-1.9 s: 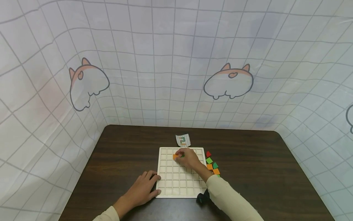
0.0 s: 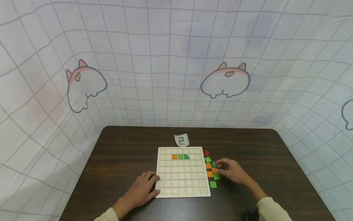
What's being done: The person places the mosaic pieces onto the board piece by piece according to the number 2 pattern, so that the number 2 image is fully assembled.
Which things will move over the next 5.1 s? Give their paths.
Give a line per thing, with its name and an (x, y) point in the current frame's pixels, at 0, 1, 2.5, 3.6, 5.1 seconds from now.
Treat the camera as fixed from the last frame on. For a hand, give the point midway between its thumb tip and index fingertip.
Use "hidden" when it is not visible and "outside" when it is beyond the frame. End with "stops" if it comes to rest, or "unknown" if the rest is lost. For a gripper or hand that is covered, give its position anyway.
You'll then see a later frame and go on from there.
light green square tile: (216, 177) (216, 176) (216, 176) (217, 173) (207, 164)
right hand: (213, 165) (214, 174) (214, 174) (215, 171) (205, 162)

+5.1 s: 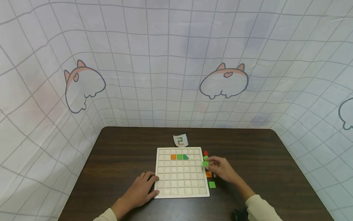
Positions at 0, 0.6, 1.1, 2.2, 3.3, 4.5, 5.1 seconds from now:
light green square tile: (206, 164) (198, 162) (193, 162) (186, 162) stops
right hand: (204, 162) (198, 160) (193, 160) (185, 160) (185, 160) (195, 159) (210, 159)

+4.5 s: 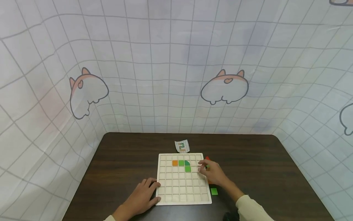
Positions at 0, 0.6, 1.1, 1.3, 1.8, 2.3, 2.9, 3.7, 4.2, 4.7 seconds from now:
right hand: (197, 164) (212, 164) (212, 164) (212, 164) (212, 164) (213, 165) (212, 167) (210, 167) (207, 167) (206, 169)

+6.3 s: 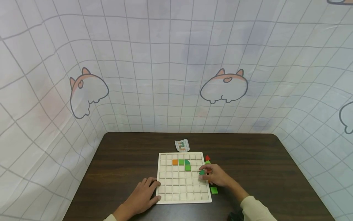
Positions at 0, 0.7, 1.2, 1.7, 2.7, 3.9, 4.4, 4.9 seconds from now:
dark green quarter-circle tile: (202, 173) (196, 171) (192, 171) (190, 173) stops
right hand: (198, 171) (193, 169) (190, 170) (187, 171) stops

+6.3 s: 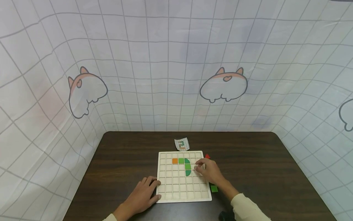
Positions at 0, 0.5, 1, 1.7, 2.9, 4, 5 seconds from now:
light green square tile: (208, 162) (208, 162) (208, 161) (208, 162) (208, 162) (206, 162) (194, 165)
right hand: (194, 164) (206, 161) (207, 160) (206, 158) (205, 159) (203, 159) (192, 164)

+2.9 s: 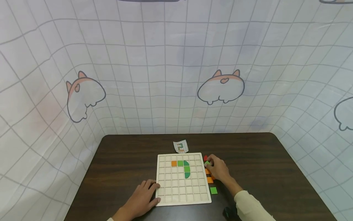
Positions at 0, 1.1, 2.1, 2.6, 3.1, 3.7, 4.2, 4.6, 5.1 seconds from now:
light green square tile: (207, 163) (205, 164) (193, 167) (188, 170) (185, 173) (183, 174) stops
right hand: (204, 160) (202, 161) (191, 166) (186, 168) (183, 171) (181, 172) stops

